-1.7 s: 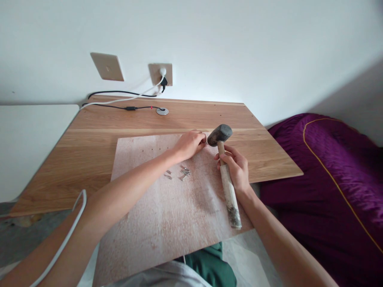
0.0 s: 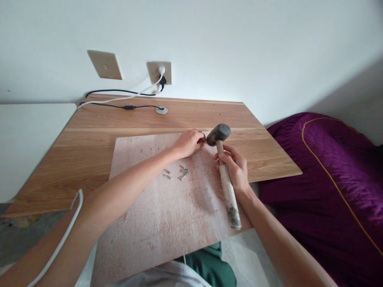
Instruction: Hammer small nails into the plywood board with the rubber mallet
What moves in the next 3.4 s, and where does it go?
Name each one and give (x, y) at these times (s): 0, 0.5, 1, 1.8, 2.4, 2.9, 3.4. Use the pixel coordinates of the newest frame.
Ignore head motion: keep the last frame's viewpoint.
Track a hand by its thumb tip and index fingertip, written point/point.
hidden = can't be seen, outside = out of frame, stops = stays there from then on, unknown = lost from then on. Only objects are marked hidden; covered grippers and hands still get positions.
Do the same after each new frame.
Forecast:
rubber mallet with wooden handle: (224, 170) (228, 170) (250, 160) (239, 163) stops
right hand: (219, 154)/(218, 148) (218, 150)/(218, 149) (227, 134)/(234, 141) (217, 142)/(222, 149) (216, 147)/(218, 152) (218, 146)/(218, 151) (218, 144)/(218, 150)

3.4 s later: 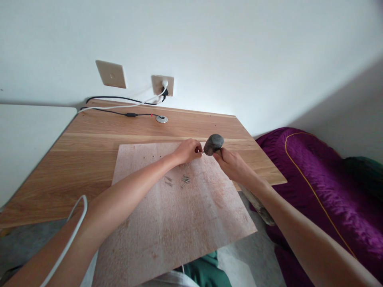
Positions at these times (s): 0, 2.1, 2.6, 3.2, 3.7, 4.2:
rubber mallet with wooden handle: (235, 174) (233, 183) stops
small metal nail: hidden (186, 173) (190, 166) (187, 157) (188, 153) (191, 150)
left hand: (198, 153)/(201, 154) (180, 174)/(183, 175) (183, 166)/(186, 168) (181, 157)/(183, 157) (183, 153)/(186, 154) (187, 150)/(191, 152)
right hand: (216, 154)/(215, 159) (219, 161)/(217, 166) (219, 160)/(218, 167) stops

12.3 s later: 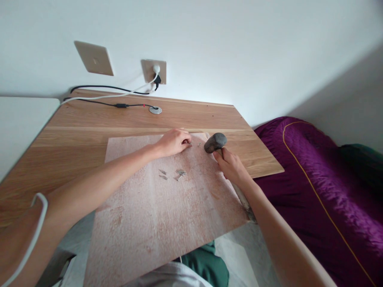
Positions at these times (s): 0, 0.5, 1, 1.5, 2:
rubber mallet with wooden handle: (231, 172) (234, 171) (220, 165) (226, 164) (222, 165)
left hand: (188, 143)/(188, 147) (185, 143)/(189, 147) (191, 150)/(190, 138) (188, 143)/(189, 146) (194, 154)/(190, 132)
right hand: (215, 153)/(217, 158) (216, 151)/(218, 157) (200, 144)/(202, 150) (206, 146)/(207, 152) (202, 145)/(204, 152)

